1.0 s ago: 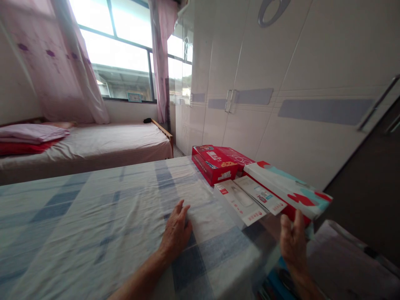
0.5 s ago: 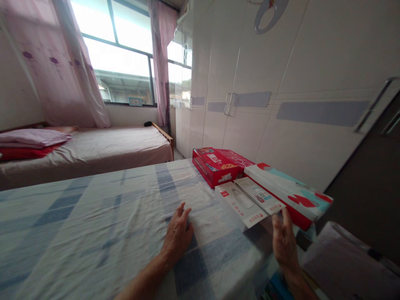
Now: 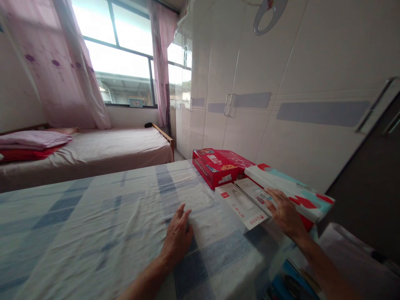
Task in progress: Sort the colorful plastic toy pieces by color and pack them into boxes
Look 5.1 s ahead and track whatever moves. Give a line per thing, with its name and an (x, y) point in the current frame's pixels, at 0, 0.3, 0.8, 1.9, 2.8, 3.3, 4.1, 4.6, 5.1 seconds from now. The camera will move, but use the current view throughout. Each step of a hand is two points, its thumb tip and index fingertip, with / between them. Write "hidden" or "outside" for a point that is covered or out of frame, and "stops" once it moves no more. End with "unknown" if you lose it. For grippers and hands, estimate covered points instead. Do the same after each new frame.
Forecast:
left hand: (185, 227)/(190, 212) (185, 228)/(191, 211) (187, 227)/(192, 210) (156, 230)/(158, 214) (178, 236)/(174, 231) (177, 236)/(174, 230) (173, 239)/(178, 223) stops
right hand: (265, 201)/(263, 191) (260, 204)/(255, 196) (242, 196)/(235, 186) (181, 208)/(180, 201) unknown

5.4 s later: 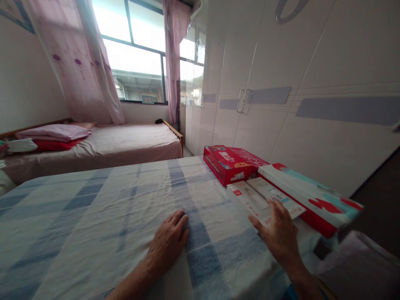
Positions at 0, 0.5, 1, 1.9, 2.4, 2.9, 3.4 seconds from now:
white box lid with red logo: (251, 203) (249, 203) (242, 203) (126, 220) (156, 205) (155, 212) (151, 205)
small white box base: (244, 214) (242, 213) (235, 214) (107, 250) outside (10, 264) outside
bunch of purple plastic gear pieces: hidden hidden hidden hidden (39, 248) (60, 258) (44, 277)
left hand: (185, 229)/(189, 217) (185, 229)/(189, 217) (185, 231)/(189, 218) (108, 226)/(144, 210) outside (14, 254)/outside outside
right hand: (253, 212)/(266, 198) (250, 218)/(260, 204) (242, 217)/(253, 203) (132, 234)/(156, 201) (160, 214)/(173, 196) (159, 221)/(171, 202) (154, 215)/(166, 199)

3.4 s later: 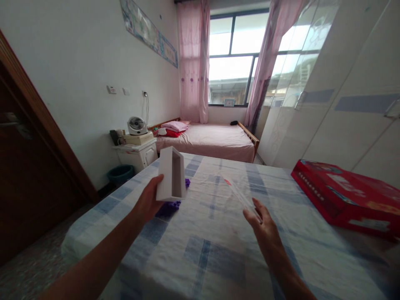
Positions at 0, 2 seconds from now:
white box lid with red logo: (242, 197) (190, 153)
small white box base: (171, 176) (189, 161)
left hand: (167, 177)/(173, 175) (225, 207)/(226, 202)
right hand: (247, 208)/(252, 199) (197, 163)/(200, 159)

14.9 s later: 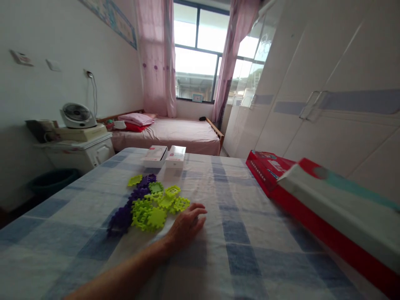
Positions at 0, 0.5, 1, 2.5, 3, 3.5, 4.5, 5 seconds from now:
white, teal and red patterned lid: hidden (226, 201) (223, 202) (190, 161) stops
red box base with white interior: hidden (218, 228) (212, 232) (201, 206) (200, 203) (162, 162) (42, 149) (187, 159)
bunch of teal plastic gear pieces: hidden hidden hidden (242, 221) (239, 206) (207, 169) (170, 197) (170, 197)
left hand: (204, 218)/(210, 214) (176, 189)/(182, 181) (163, 184)/(172, 177) (180, 194)/(184, 184) (163, 189)/(171, 178) (145, 177)/(150, 168) (146, 178)/(148, 170) (149, 179)/(152, 171)

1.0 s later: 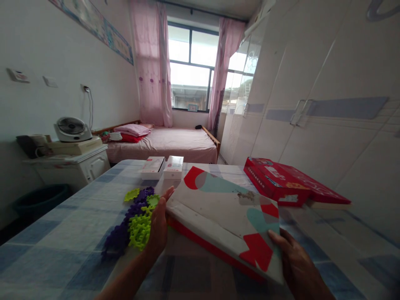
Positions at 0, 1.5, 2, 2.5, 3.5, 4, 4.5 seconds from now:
white, teal and red patterned lid: (225, 215) (190, 175) stops
red box base with white interior: (216, 251) (203, 222) (202, 218) (163, 180) (49, 183) (187, 173) (212, 171)
bunch of teal plastic gear pieces: hidden (245, 231) (240, 215) (206, 179) (169, 211) stops
left hand: (162, 198)/(171, 189) (180, 208)/(184, 196) (162, 203)/(170, 191) (143, 191)/(148, 181) (144, 192)/(147, 183) (148, 193)/(151, 185) (150, 193)/(153, 185)

